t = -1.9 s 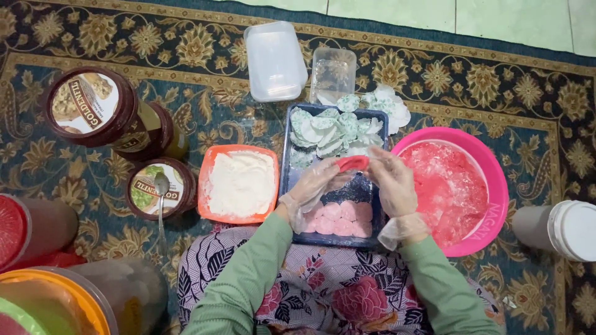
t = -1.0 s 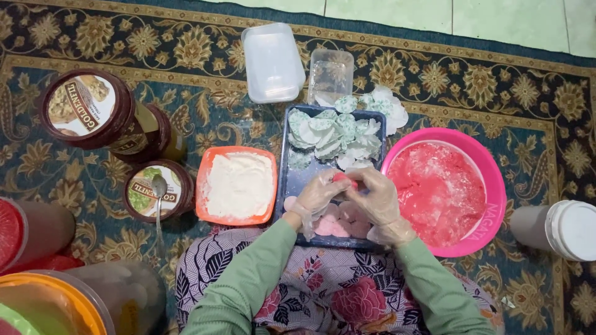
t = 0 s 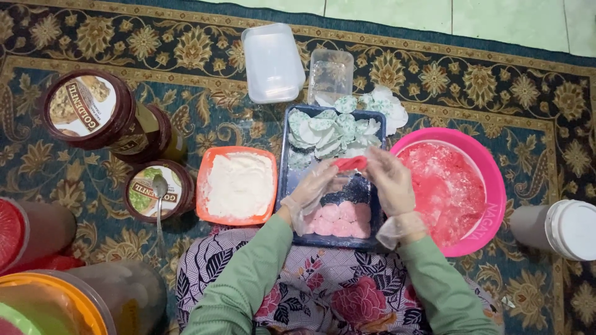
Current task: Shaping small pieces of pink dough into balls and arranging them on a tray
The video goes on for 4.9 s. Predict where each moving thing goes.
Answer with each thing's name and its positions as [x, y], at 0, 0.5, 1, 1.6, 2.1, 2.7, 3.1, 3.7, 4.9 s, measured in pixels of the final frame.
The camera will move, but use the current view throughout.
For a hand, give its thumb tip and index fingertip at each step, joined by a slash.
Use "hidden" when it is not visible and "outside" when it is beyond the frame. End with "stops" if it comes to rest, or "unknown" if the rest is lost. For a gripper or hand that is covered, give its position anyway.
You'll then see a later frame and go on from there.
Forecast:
small piece of pink dough: [351, 163] [342, 175] [344, 178] [349, 162] [344, 176] [343, 176] [348, 168] [344, 176] [351, 159]
left hand: [339, 166]/[344, 160] [344, 168]/[346, 170] [349, 174]/[347, 173] [330, 161]/[333, 159] [345, 170]/[350, 168] [343, 170]/[343, 172] [330, 163]/[335, 162] [340, 171]/[351, 168] [334, 164]/[338, 160]
right hand: [367, 163]/[370, 149] [339, 189]/[346, 160] [343, 184]/[344, 175] [367, 167]/[371, 154] [337, 192]/[346, 163] [346, 184]/[347, 175] [362, 170]/[368, 162] [337, 189]/[347, 164] [381, 160]/[381, 145]

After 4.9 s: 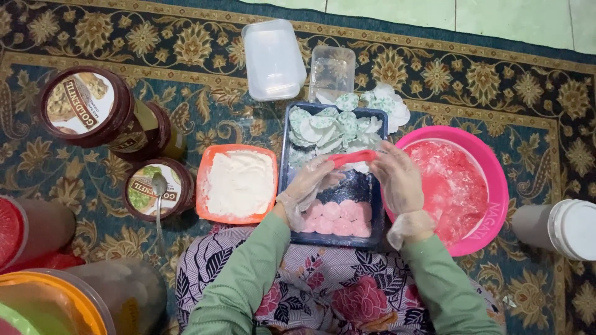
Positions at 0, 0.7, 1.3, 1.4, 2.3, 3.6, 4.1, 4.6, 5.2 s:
small piece of pink dough: [352, 157] [344, 178] [353, 165] [352, 158] [350, 176] [348, 169] [353, 172] [360, 160] [351, 168]
left hand: [334, 162]/[338, 157] [350, 176]/[348, 174] [331, 160]/[336, 160] [330, 157]/[340, 159] [352, 166]/[354, 169] [344, 161]/[356, 158] [354, 169]/[353, 167] [336, 157]/[340, 155] [342, 163]/[356, 163]
right hand: [383, 158]/[382, 143] [338, 186]/[340, 169] [374, 164]/[378, 153] [377, 160]/[379, 145] [345, 177]/[346, 169] [346, 184]/[355, 155] [354, 177]/[356, 168] [376, 161]/[386, 152] [338, 190]/[355, 154]

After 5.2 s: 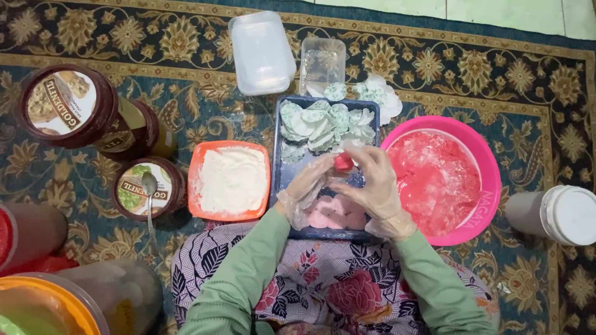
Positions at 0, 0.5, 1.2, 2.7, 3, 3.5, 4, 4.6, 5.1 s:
small piece of pink dough: [343, 162] [339, 169] [348, 154] [347, 157] [349, 148] [342, 160] [342, 167] [346, 155] [341, 166]
left hand: [334, 157]/[348, 157] [342, 161]/[340, 160] [322, 148]/[328, 150] [331, 153]/[334, 150] [324, 149]/[334, 144] [329, 156]/[346, 154] [342, 167]/[341, 162] [329, 156]/[329, 151] [341, 162]/[348, 159]
right hand: [330, 185]/[346, 148] [339, 175]/[339, 167] [368, 154]/[374, 143] [363, 160]/[370, 149] [379, 149]/[382, 125] [334, 180]/[347, 146] [341, 176]/[339, 165] [368, 159]/[371, 145] [333, 178]/[342, 153]

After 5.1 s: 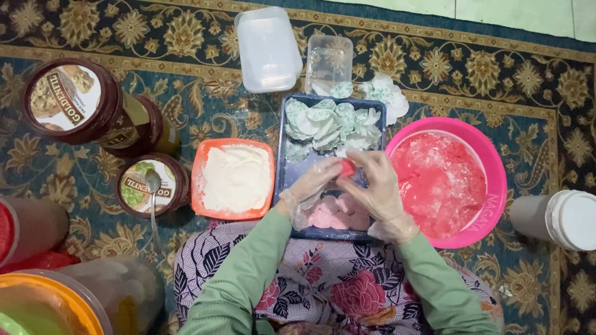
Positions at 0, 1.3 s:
small piece of pink dough: [346, 167] [355, 150]
left hand: [347, 163]/[354, 160] [333, 153]/[345, 150]
right hand: [338, 179]/[348, 154] [382, 149]/[389, 129]

